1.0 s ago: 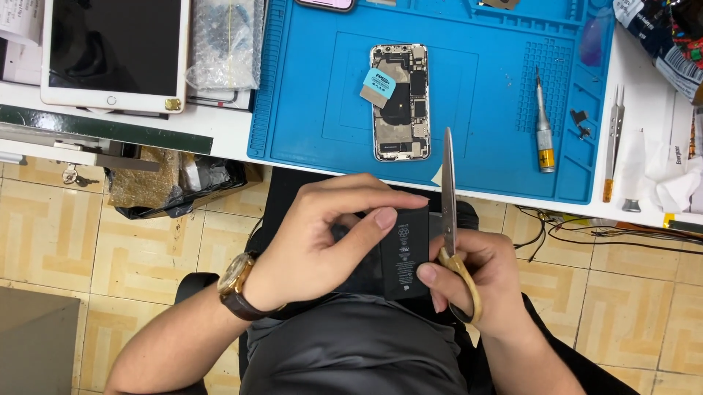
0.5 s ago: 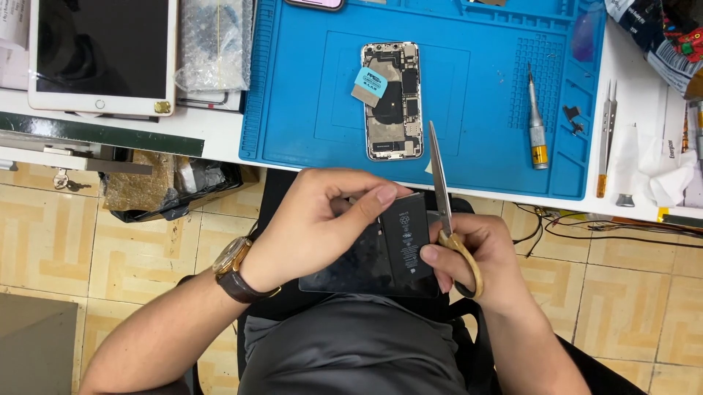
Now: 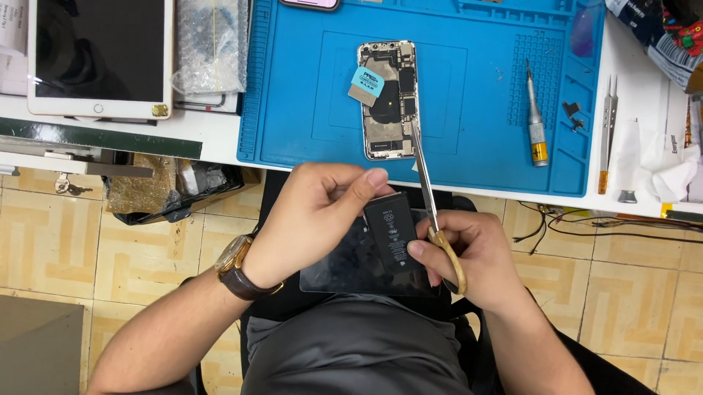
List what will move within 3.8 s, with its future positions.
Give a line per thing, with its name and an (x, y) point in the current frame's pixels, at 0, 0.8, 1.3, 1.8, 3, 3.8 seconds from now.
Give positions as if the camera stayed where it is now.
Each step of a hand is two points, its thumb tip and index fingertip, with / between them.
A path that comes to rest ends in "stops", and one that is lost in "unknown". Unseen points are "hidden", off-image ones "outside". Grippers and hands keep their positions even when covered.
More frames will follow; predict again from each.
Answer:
black phone battery: (393, 236) (411, 209) (420, 219) (451, 263) (347, 113) (456, 49)
gold-handled scissors: (432, 217) (430, 212) (577, 238) (629, 259) (548, 185) (418, 252)
left hand: (385, 173)/(378, 206) (406, 226)/(401, 165) (411, 225)/(448, 219) (435, 264)/(453, 288) (347, 142)/(322, 75) (426, 52)/outside
right hand: (409, 244)/(420, 251) (425, 210)/(437, 211) (493, 235)/(500, 224) (523, 238)/(546, 230) (481, 202)/(489, 187) (395, 271)/(399, 252)

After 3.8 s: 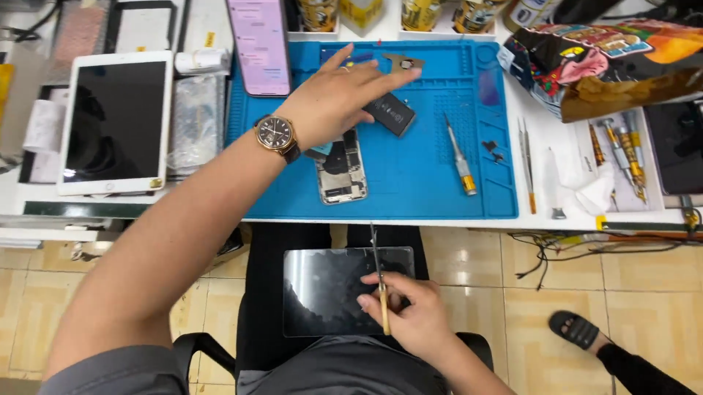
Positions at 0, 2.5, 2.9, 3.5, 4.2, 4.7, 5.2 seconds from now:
black phone battery: (388, 111) (400, 132) stops
gold-handled scissors: (380, 280) hidden hidden hidden hidden hidden (669, 324)
black tablet: (346, 291) (346, 291) (346, 291) (361, 285) (360, 281) (372, 307) outside
left hand: (364, 116)/(409, 73) (177, 239)/(172, 255) (228, 226)/(227, 233) (273, 220)/(274, 216) (326, 264)/(331, 245) (337, 304)/(325, 296) outside/(317, 372)

